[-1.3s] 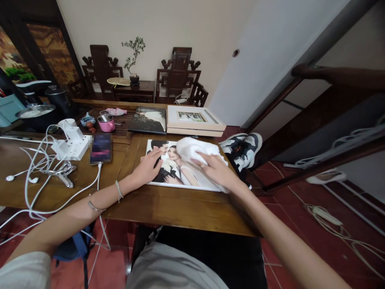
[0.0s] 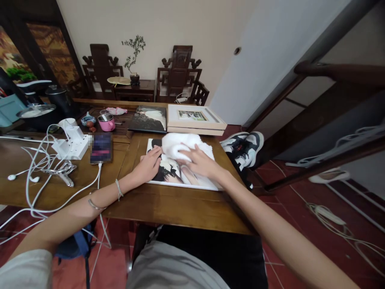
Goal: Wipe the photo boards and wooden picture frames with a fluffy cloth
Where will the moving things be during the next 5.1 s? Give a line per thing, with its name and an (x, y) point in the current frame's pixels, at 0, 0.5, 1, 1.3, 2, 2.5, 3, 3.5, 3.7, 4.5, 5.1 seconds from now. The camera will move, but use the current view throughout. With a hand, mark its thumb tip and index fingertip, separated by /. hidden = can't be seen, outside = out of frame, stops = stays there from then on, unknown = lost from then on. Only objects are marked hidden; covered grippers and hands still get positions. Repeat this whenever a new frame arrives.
white fluffy cloth: (183, 148) (190, 178) (188, 138) (191, 175) (197, 149) (200, 156) (204, 174) (194, 142) (194, 144) (184, 141) (191, 166)
right hand: (184, 161)/(174, 157) (194, 200)/(178, 195) (185, 149)/(180, 147) (200, 199)/(187, 197) (200, 162)/(193, 159) (212, 181)/(195, 178) (213, 199)/(198, 199) (200, 155)/(189, 153) (200, 157)/(189, 155) (183, 156)/(172, 150) (192, 186)/(180, 183)

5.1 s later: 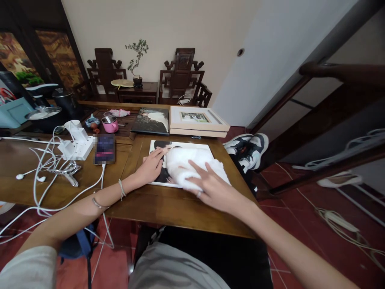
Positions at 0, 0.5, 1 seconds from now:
white fluffy cloth: (194, 167) (178, 179) (195, 149)
left hand: (161, 160)/(167, 152) (163, 151)/(166, 145) (167, 161)/(171, 153)
right hand: (194, 188)/(182, 184) (182, 203)/(175, 203) (192, 156)/(188, 159)

